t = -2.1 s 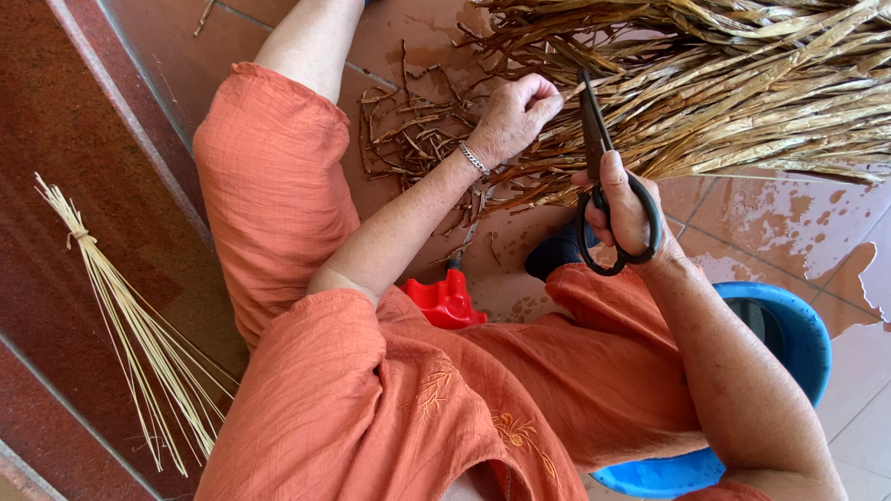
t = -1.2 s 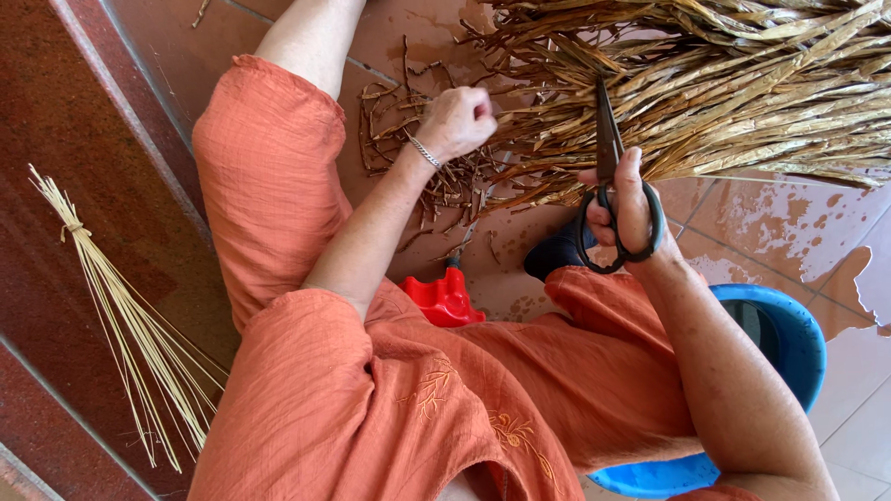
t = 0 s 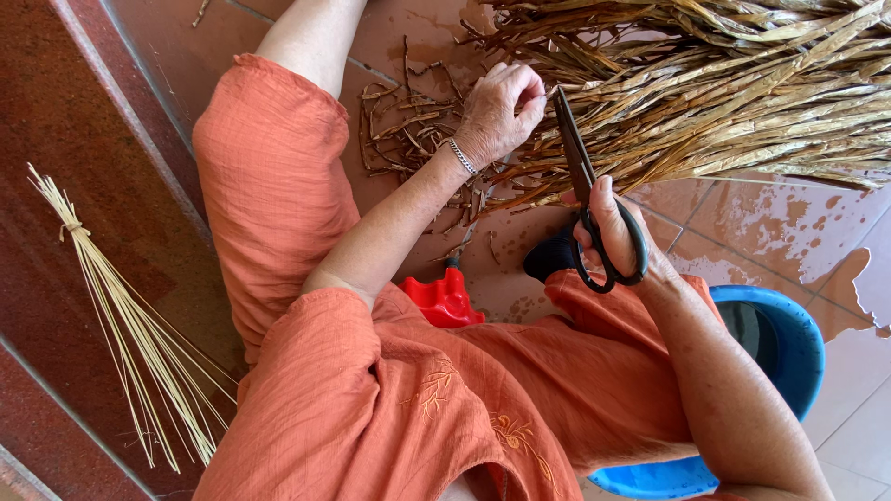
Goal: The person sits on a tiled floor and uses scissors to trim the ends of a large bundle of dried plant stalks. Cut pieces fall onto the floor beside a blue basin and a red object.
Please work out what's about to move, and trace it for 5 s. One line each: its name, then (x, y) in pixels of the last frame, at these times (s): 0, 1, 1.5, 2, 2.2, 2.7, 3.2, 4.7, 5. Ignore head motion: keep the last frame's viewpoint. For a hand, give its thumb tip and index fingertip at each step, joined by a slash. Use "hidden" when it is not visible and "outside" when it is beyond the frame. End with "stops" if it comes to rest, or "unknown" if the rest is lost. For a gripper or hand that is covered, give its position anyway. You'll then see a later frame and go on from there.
black-handled scissors: (588, 195) (602, 194) (587, 187) (589, 181) (594, 183) (605, 193) (602, 190) (541, 186) (546, 178)
left hand: (538, 101)/(531, 97) (506, 78)/(503, 80) (535, 89)/(529, 87) (535, 106)/(531, 107) (503, 121)/(499, 118) (542, 66)/(549, 57) (538, 134)/(549, 129) (475, 122)/(462, 113) (472, 124)/(468, 119)
right hand: (604, 173)/(570, 211) (614, 170)/(578, 205) (607, 169)/(568, 194) (599, 157)/(569, 191) (602, 161)/(574, 195) (605, 176)/(585, 210) (602, 170)/(584, 203) (547, 164)/(532, 202) (543, 167)/(535, 194)

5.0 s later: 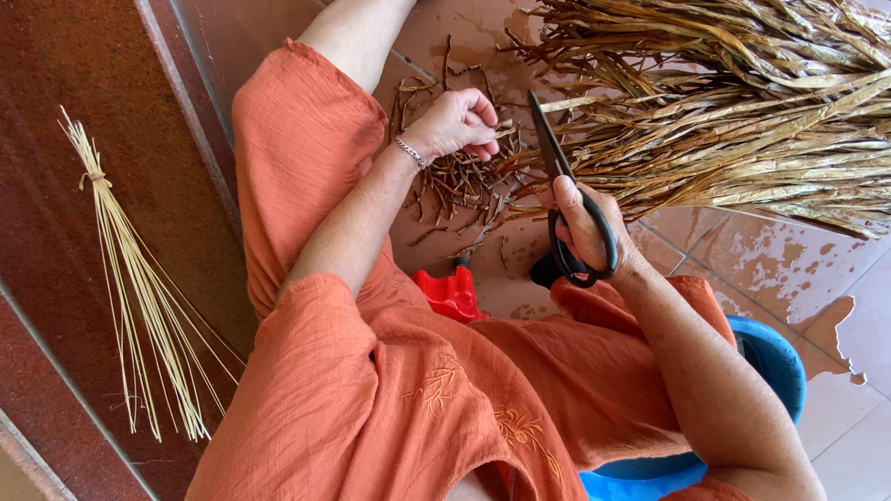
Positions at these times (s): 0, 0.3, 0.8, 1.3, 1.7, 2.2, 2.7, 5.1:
black-handled scissors: (562, 192) (606, 210) (610, 215) (561, 211) (554, 197) (687, 122) (802, 206) (633, 336)
left hand: (494, 131)/(490, 126) (500, 128)/(500, 123) (544, 128)/(539, 120) (507, 132)/(503, 131) (493, 130)/(490, 125) (481, 96)/(485, 89) (566, 71)/(551, 46) unknown
right hand: (562, 180)/(548, 207) (606, 192)/(586, 224) (612, 208)/(594, 228) (572, 193)/(555, 236) (556, 182)/(534, 208) (641, 135)/(696, 99) (809, 190)/(774, 199) (624, 358)/(613, 322)

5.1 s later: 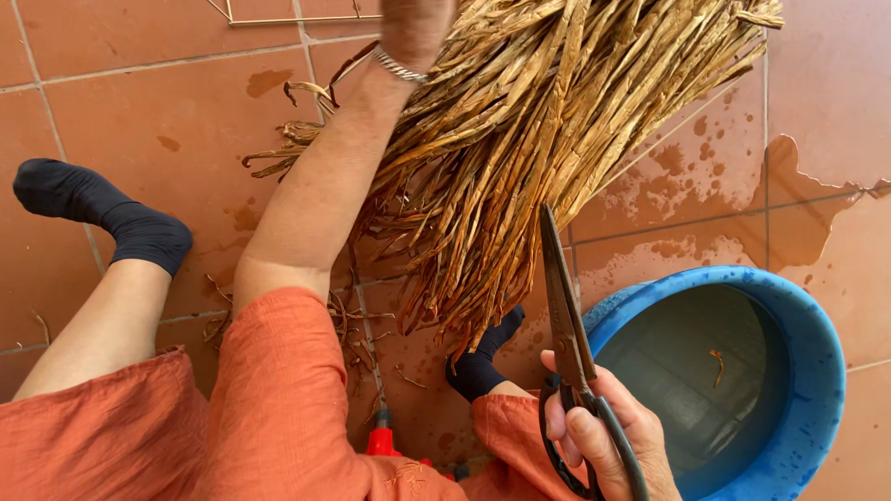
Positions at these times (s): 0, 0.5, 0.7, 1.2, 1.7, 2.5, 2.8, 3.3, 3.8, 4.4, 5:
black-handled scissors: (574, 369) (571, 364) (589, 340) (559, 288) (544, 253) (520, 242) (514, 243) (509, 243) (544, 252) (548, 259) (543, 254)
large bundle of dried stalks: hidden (533, 119) (520, 129) (476, 198) stops
dried stalk end: hidden hidden hidden hidden hidden (447, 155) (447, 175) (452, 192) hidden hidden hidden
right hand: (570, 411)/(555, 361) (566, 393)/(548, 347) (590, 371)/(564, 331) (567, 299)/(536, 289) (536, 259)/(530, 259) (517, 240)/(513, 252) (509, 235)/(510, 251) (505, 228)/(500, 251) (550, 222)/(522, 258) (542, 238)/(533, 266) (534, 240)/(526, 260)

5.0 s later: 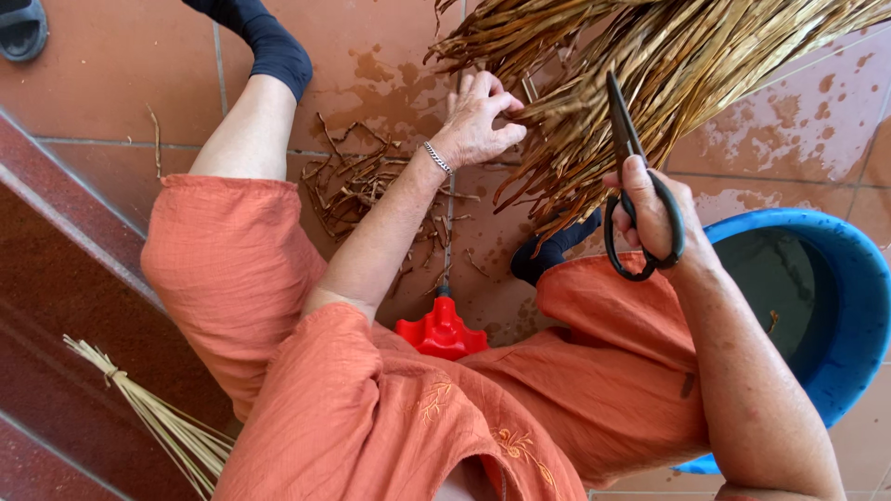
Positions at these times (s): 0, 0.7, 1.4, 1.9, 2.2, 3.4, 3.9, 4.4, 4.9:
black-handled scissors: (632, 177) (613, 199) (609, 191) (585, 171) (585, 165) (613, 184) (593, 169) (600, 153) (623, 190)
left hand: (513, 140)/(515, 119) (496, 104)/(500, 110) (527, 89)/(530, 93) (522, 99)/(527, 106) (524, 113)/(529, 122) (555, 60)/(558, 55) (534, 95)/(542, 90) (534, 109)/(541, 108) (476, 126)/(474, 127)
right hand: (633, 157)/(608, 184) (606, 183)/(599, 211) (605, 178)/(589, 203) (600, 149)/(569, 181) (596, 138)/(566, 173) (621, 159)/(591, 196) (609, 146)/(572, 178) (612, 131)/(577, 166) (635, 160)/(600, 198)

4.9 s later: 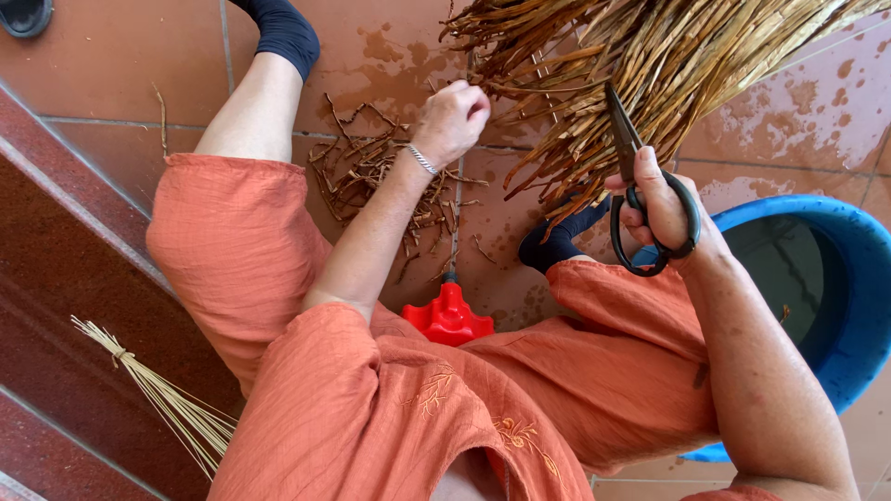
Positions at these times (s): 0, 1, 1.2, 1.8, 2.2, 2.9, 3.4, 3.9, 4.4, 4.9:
black-handled scissors: (633, 177) (622, 190) (622, 191) (634, 193) (642, 200) (635, 205) (619, 193) (616, 203) (603, 196) (604, 186)
left hand: (483, 112)/(482, 114) (510, 127)/(510, 125) (512, 122)/(513, 118) (564, 187)/(567, 173) (542, 123)/(543, 106) (531, 118)/(529, 119) (532, 134)/(540, 109) (543, 120)/(536, 115) (528, 114)/(527, 117) (541, 170)/(550, 158)
right hand: (647, 147)/(610, 186) (611, 173)/(607, 203) (613, 176)/(607, 205) (626, 190)/(628, 219) (626, 193)/(644, 236) (618, 198)/(633, 236) (612, 185)/(606, 212) (601, 194)/(613, 232) (613, 179)/(589, 212) (610, 172)/(594, 202)

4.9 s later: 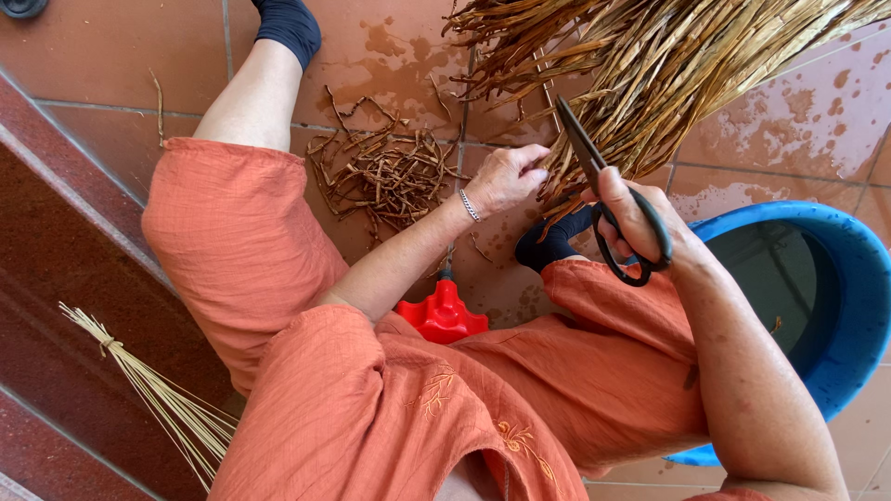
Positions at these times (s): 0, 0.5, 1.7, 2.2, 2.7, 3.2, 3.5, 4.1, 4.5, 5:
black-handled scissors: (601, 188) (615, 200) (603, 193) (600, 194) (604, 198) (605, 186) (578, 195) (591, 183) (639, 193) (616, 201)
dried stalk end: hidden hidden (511, 106) (512, 111) (513, 106) (500, 104) (499, 120) hidden hidden hidden
left hand: (540, 171)/(549, 159) (507, 77)/(511, 81) (501, 133)/(501, 130) (500, 139)/(505, 139) (499, 133)/(504, 133) (466, 133)/(488, 124) (473, 139)/(478, 148) (478, 184)/(465, 171) (549, 126)/(571, 92) (518, 126)/(519, 128)
right hand: (608, 173)/(592, 204) (605, 184)/(607, 219) (603, 186)/(597, 213) (604, 177)/(595, 211) (610, 181)/(599, 215) (600, 184)/(591, 203) (577, 188)/(570, 208) (587, 172)/(574, 200) (649, 169)/(621, 207) (623, 196)/(604, 215)

